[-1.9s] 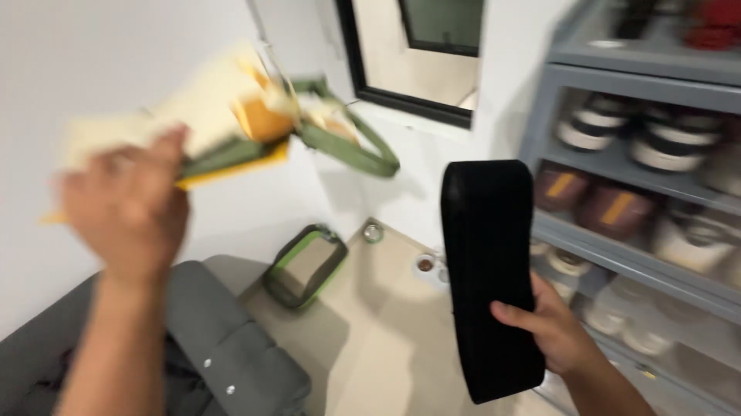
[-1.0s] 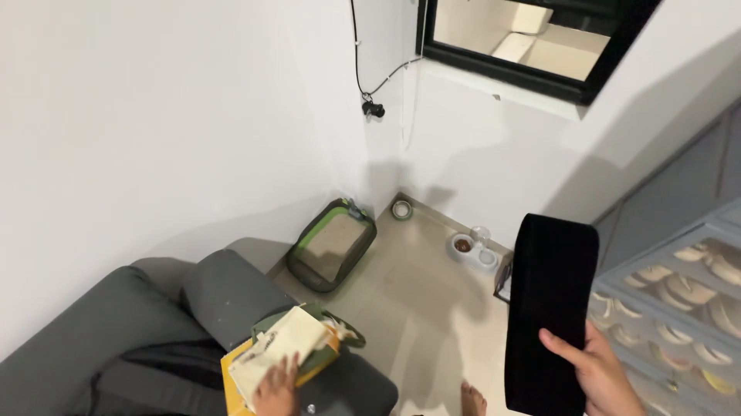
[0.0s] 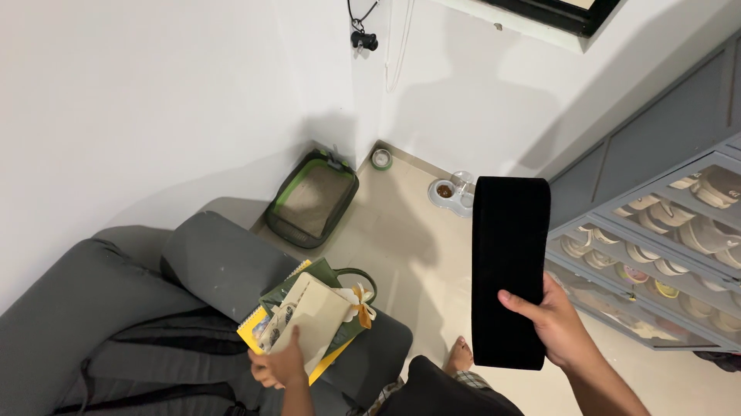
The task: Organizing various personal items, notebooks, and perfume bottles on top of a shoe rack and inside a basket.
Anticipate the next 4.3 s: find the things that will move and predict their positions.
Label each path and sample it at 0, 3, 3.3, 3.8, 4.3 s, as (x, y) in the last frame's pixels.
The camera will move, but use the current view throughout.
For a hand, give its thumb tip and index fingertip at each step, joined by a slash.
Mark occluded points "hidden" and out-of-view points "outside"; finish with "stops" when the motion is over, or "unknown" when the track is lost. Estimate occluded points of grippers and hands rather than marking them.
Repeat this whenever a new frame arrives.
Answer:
black folded fabric bag: (511, 272) outside hidden hidden hidden
left hand: (298, 330)/(252, 346) outside unknown

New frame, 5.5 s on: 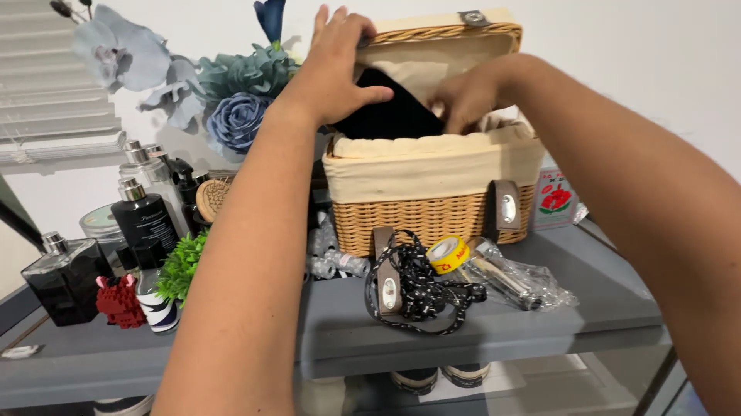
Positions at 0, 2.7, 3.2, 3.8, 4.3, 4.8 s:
black folded fabric bag: (388, 112) (635, 351) hidden hidden hidden hidden
wicker basket with cream lid: (431, 168) (477, 176) (477, 183) hidden hidden hidden
left hand: (385, 89)/(369, 35) (422, 127)/(416, 118) (418, 176)/(424, 165) outside unknown
right hand: (451, 147)/(433, 135) (578, 341)/(580, 318) unknown

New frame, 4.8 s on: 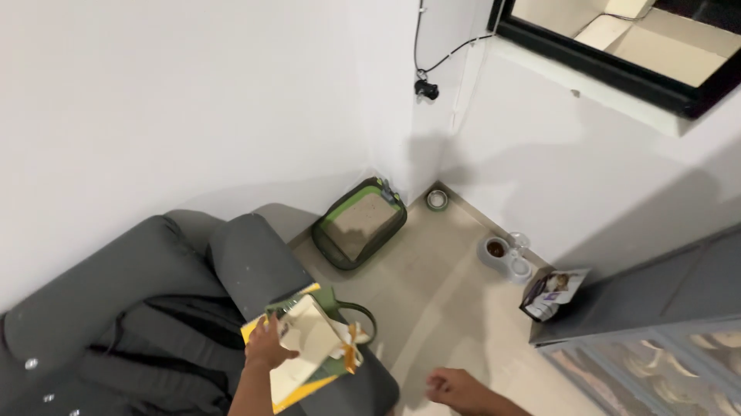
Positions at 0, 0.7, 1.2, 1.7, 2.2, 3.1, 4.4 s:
bundle of green and cream fabric bags: (308, 339) (295, 335) (315, 338) (421, 346) outside hidden hidden
cream leaf-print bag: hidden hidden (288, 347) (378, 346) outside outside outside
left hand: (297, 355)/(273, 313) (292, 332)/(288, 301) (306, 333)/(313, 305) (400, 327)/(427, 303) outside outside outside
right hand: (429, 393)/(431, 385) (325, 350)/(348, 327) (358, 342)/(373, 331) (488, 335)/(496, 317) outside outside unknown

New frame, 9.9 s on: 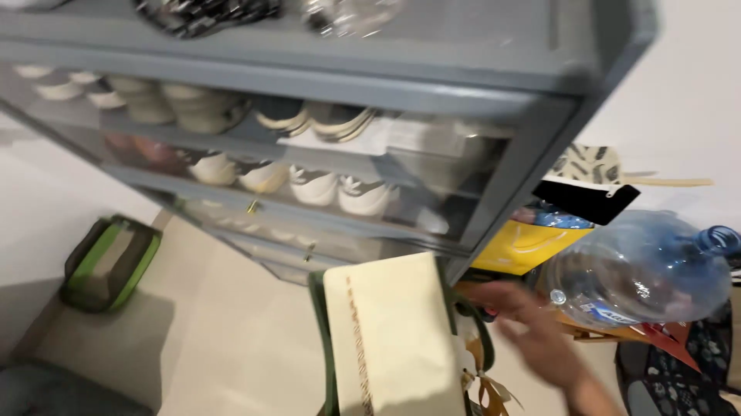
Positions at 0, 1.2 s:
right hand: (495, 323)/(482, 292) outside/(242, 355)

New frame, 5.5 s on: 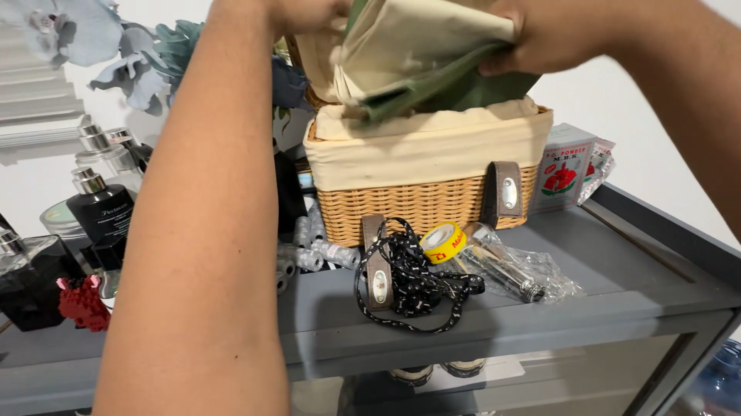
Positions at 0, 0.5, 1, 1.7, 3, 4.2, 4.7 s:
wicker basket with cream lid: hidden (432, 162) (429, 160) (443, 160) (425, 145) stops
square black perfume bottle: (29, 283) (29, 283) (29, 283) (29, 283) (29, 283) (48, 295) hidden
white and navy patterned perfume bottle: hidden hidden hidden hidden (104, 334) (107, 315) (99, 315)
right hand: (488, 75)/(471, 63) (455, 97)/(450, 94) (460, 125)/(448, 112) (417, 125)/(441, 118) (445, 254)/(413, 201) (141, 320)/(124, 269) (129, 301)/(113, 251)

